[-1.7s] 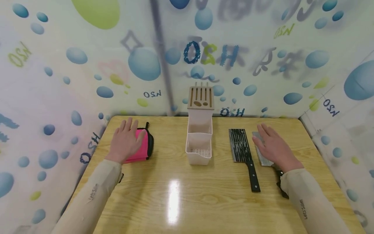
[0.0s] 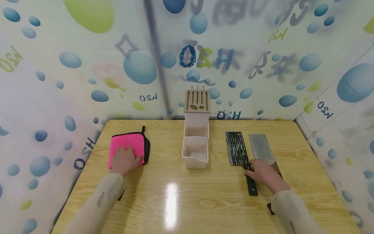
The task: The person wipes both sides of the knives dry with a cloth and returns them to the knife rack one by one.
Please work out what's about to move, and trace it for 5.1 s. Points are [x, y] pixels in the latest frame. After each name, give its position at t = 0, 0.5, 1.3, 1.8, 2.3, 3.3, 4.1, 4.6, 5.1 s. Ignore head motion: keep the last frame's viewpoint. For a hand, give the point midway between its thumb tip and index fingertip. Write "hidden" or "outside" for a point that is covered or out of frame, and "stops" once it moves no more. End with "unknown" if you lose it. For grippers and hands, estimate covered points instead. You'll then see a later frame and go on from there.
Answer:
pink cloth with black trim: [130, 147] [129, 146] [127, 145] [127, 142] [129, 137] [143, 122] [153, 107] [159, 102] [170, 104]
black striped cleaver: [240, 157] [240, 157] [239, 151] [237, 143] [236, 142] [236, 121] [219, 116] [206, 119] [200, 121]
left hand: [132, 156] [132, 158] [130, 158] [125, 155] [125, 148] [136, 132] [146, 118] [153, 111] [163, 113]
right hand: [245, 168] [246, 177] [248, 170] [247, 155] [244, 154] [244, 141] [231, 135] [218, 138] [212, 141]

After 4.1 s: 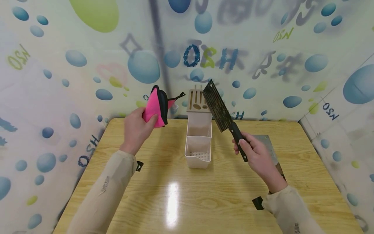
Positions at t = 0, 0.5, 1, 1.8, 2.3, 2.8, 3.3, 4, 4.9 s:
pink cloth with black trim: [157, 107] [163, 101] [172, 104] [177, 105] [178, 102] [178, 99] [177, 98] [181, 104] [187, 107]
black striped cleaver: [223, 116] [209, 119] [203, 121] [199, 125] [198, 124] [197, 122] [197, 122] [199, 119] [201, 116]
left hand: [149, 117] [156, 110] [166, 112] [173, 105] [176, 104] [173, 100] [172, 99] [181, 106] [187, 108]
right hand: [234, 136] [221, 139] [215, 141] [209, 146] [208, 143] [208, 142] [207, 141] [205, 137] [206, 131]

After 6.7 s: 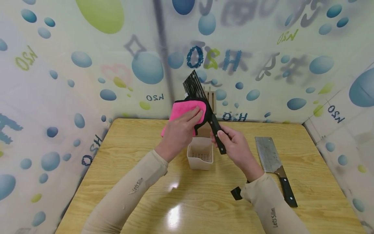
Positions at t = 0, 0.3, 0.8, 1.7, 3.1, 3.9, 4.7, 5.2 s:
pink cloth with black trim: [188, 113] [187, 113] [187, 112] [186, 114] [178, 103] [172, 96] [173, 95] [176, 102]
black striped cleaver: [206, 109] [206, 109] [207, 107] [207, 103] [200, 111] [196, 117] stops
left hand: [194, 118] [193, 117] [193, 117] [192, 119] [178, 106] [169, 96] [171, 96] [181, 103]
right hand: [212, 129] [212, 129] [213, 127] [215, 125] [212, 132] [209, 137] [208, 138] [208, 134]

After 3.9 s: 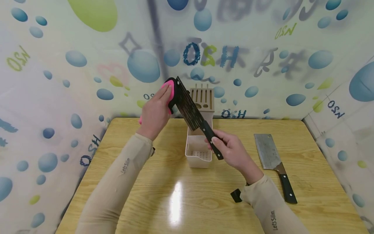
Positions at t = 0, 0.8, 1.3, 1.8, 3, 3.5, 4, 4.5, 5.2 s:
pink cloth with black trim: [169, 95] [170, 94] [173, 100] [180, 107] [188, 104] [188, 105] [191, 107] [192, 107] [192, 113]
black striped cleaver: [193, 115] [192, 118] [195, 116] [200, 111] [203, 106] [203, 107] [204, 99] stops
left hand: [165, 95] [167, 94] [178, 102] [188, 109] [188, 106] [188, 107] [192, 109] [195, 111] [197, 117]
right hand: [206, 136] [205, 136] [206, 132] [207, 129] [209, 126] stops

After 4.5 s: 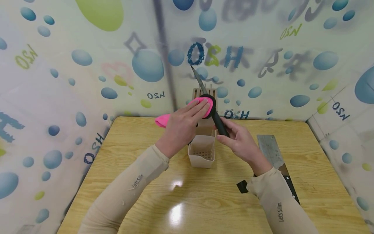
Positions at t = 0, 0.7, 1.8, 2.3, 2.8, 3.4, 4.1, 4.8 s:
pink cloth with black trim: [196, 107] [196, 113] [194, 112] [190, 108] [192, 114] [188, 119] [181, 111] [171, 110]
black striped cleaver: [207, 97] [210, 98] [208, 97] [205, 97] [207, 99] [207, 100] [201, 101] [200, 105]
left hand: [199, 111] [201, 117] [199, 116] [196, 111] [201, 118] [204, 122] [191, 112] [175, 104]

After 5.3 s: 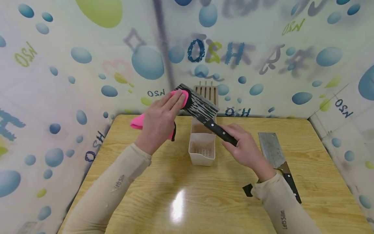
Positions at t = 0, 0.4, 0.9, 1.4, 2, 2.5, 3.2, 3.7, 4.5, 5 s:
pink cloth with black trim: [171, 107] [174, 109] [179, 112] [174, 111] [168, 107] [166, 107] [167, 108] [168, 107] [166, 107] [166, 112]
left hand: [177, 101] [188, 112] [193, 116] [186, 112] [177, 105] [171, 101] [175, 103] [181, 107] [180, 108] [182, 110]

